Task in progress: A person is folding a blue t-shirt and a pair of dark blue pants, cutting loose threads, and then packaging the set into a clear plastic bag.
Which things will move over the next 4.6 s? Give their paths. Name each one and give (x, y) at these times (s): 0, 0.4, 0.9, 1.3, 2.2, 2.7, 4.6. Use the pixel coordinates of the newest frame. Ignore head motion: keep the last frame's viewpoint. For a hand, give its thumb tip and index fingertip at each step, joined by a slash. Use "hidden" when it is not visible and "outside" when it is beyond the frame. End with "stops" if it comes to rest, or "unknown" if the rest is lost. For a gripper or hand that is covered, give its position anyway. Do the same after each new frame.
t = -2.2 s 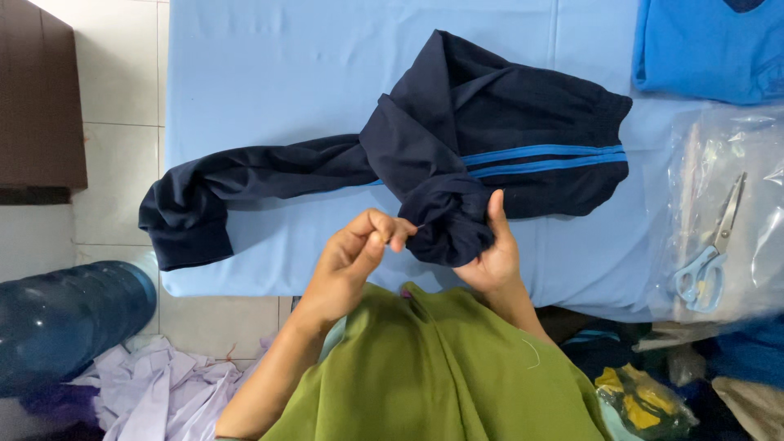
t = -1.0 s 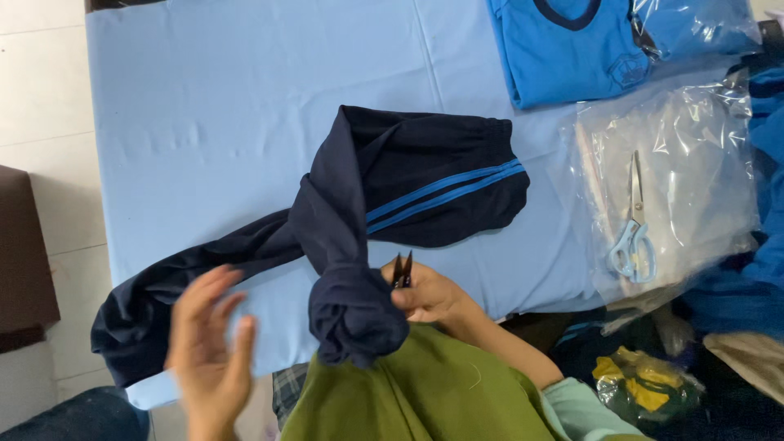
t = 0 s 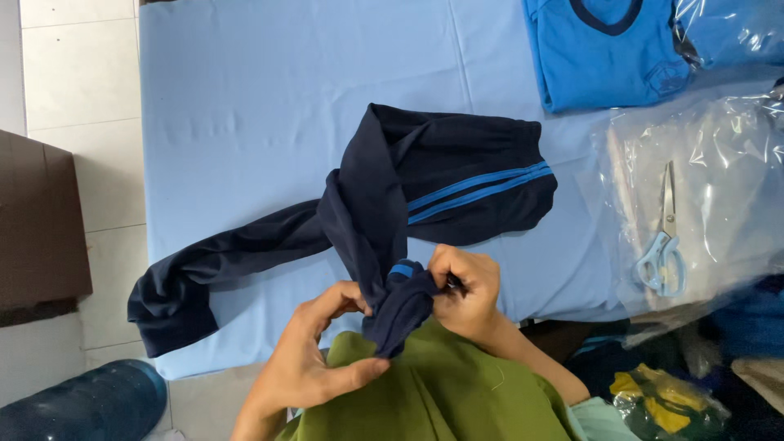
navy track pants with blue stripes: (380, 202) (369, 210) (330, 212) (318, 206) (355, 228) (387, 219) hidden
small dark thread snips: (453, 283) (427, 367) (618, 197) (617, 197) (626, 205) stops
left hand: (388, 356)/(373, 316) (312, 286)/(289, 272) (2, 310)/(18, 289) (12, 360)/outside (85, 223)/(101, 222) (101, 161)/(76, 135) unknown
right hand: (439, 292)/(442, 297) (376, 367)/(419, 370) (605, 203)/(624, 186) (612, 191)/(636, 181) (560, 204)/(555, 200) (604, 164)/(578, 141) unknown

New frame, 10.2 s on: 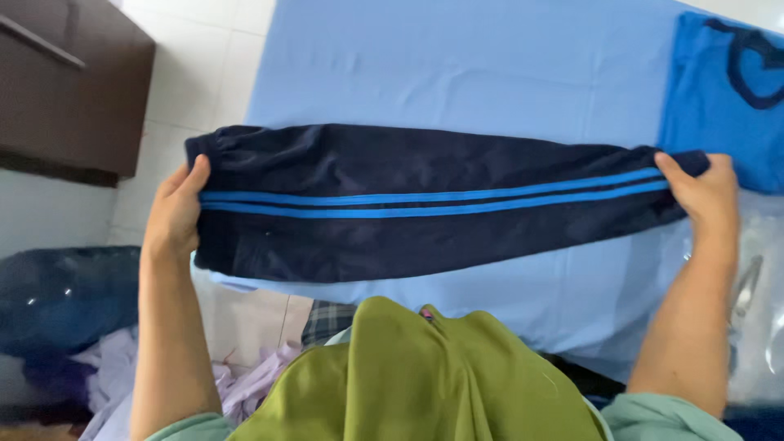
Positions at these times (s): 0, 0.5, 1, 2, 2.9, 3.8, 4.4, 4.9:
navy track pants with blue stripes: (435, 202) (439, 199) (460, 125) (459, 178) (379, 152) (374, 155) (375, 159) (381, 157)
left hand: (206, 167)/(219, 167) (219, 169)/(214, 173) (129, 122)/(148, 125) (376, 194)/(370, 154) (206, 115)/(278, 112) (363, 170)/(342, 122) (375, 201)/(324, 123) (309, 162)/(258, 120)
right hand: (663, 164)/(697, 168) (678, 192)/(691, 183) unknown

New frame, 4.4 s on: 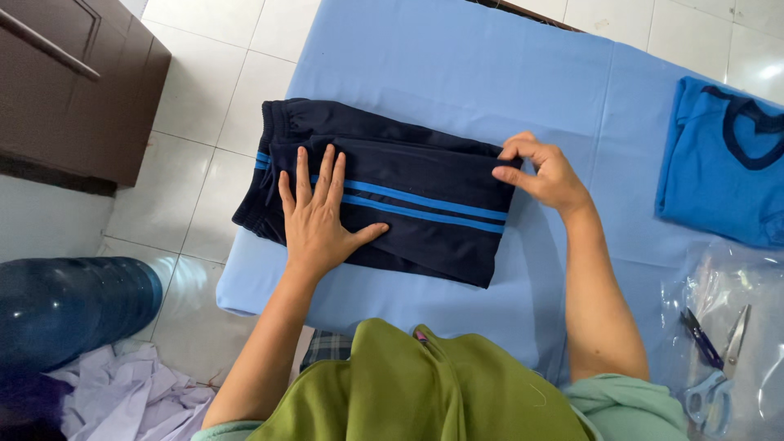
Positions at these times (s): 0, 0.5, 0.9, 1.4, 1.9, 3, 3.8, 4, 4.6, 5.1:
navy track pants with blue stripes: (386, 196) (389, 192) (451, 222) (485, 250) (485, 250) (484, 253) (444, 222) (435, 225) (426, 226) (416, 227)
left hand: (387, 239)/(342, 162) (324, 199)/(277, 157) (344, 202)/(313, 177) (471, 261)/(473, 248) (476, 256)/(473, 260) unknown
right hand: (493, 182)/(502, 180) (496, 184)/(520, 190) (582, 210)/(592, 229) (546, 274)/(580, 249) (531, 257)/(538, 255) (582, 273)/(598, 275) (400, 250)/(422, 260) (378, 258)/(392, 257) (451, 256)/(463, 210) (480, 179)/(490, 172)

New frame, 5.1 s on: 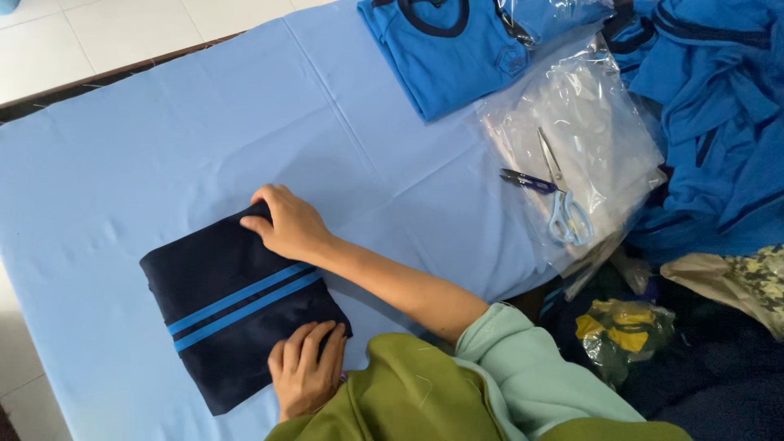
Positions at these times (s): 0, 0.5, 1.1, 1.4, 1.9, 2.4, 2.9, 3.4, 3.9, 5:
folded blue t-shirt with navy collar: (447, 47) (447, 47) (441, 38) (411, 128) (393, 193) (382, 219) (241, 307) (239, 312) (301, 246) (311, 239)
clear plastic bag: (576, 153) (576, 153) (576, 153) (576, 153) (576, 153) (576, 153) (576, 153) (576, 153) (576, 153) (566, 130)
left hand: (345, 344)/(342, 335) (362, 384)/(366, 369) (279, 357)/(269, 325) (288, 294)/(303, 266) (340, 185)/(303, 194) (274, 247)/(274, 224) (114, 313)/(134, 297) (130, 324)/(148, 328) (233, 267)/(234, 266) (193, 334)/(199, 324)
right hand: (247, 229)/(258, 211) (248, 224)/(254, 211) (444, 100)/(422, 77) (412, 185)/(388, 155) (428, 149)/(455, 142) (457, 168)/(436, 141) (311, 222)/(316, 225) (287, 273)/(314, 253) (342, 224)/(359, 204) (588, 142)/(594, 141)

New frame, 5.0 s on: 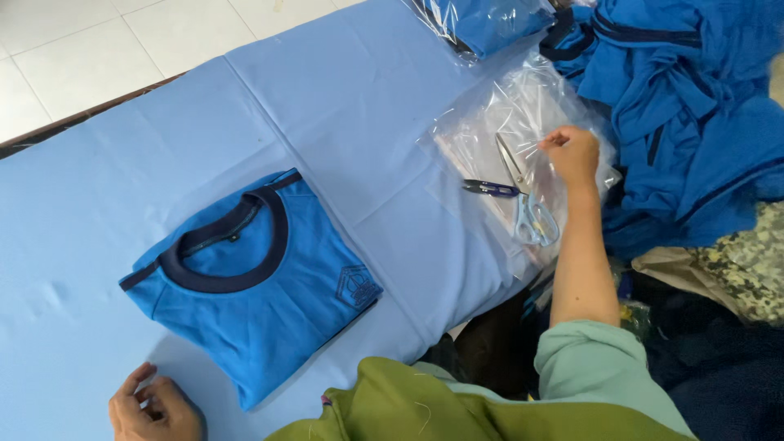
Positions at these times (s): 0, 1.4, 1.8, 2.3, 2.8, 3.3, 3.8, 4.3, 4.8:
clear plastic bag: (521, 141) (137, 384) (73, 436) (106, 423) (108, 430) (97, 434) outside outside outside
left hand: (147, 397)/(153, 385) (190, 406)/(220, 382) outside/(163, 413) outside/(188, 418) outside/(197, 420) outside/(171, 440) outside (153, 435)/(114, 407) outside/(122, 417)
right hand: (544, 151)/(549, 150) (236, 339)/(238, 327) (253, 435)/(236, 440) (260, 429)/outside outside (299, 408)/(302, 399) (282, 408)/(292, 424) (316, 408)/(315, 419) (273, 406)/(280, 419)

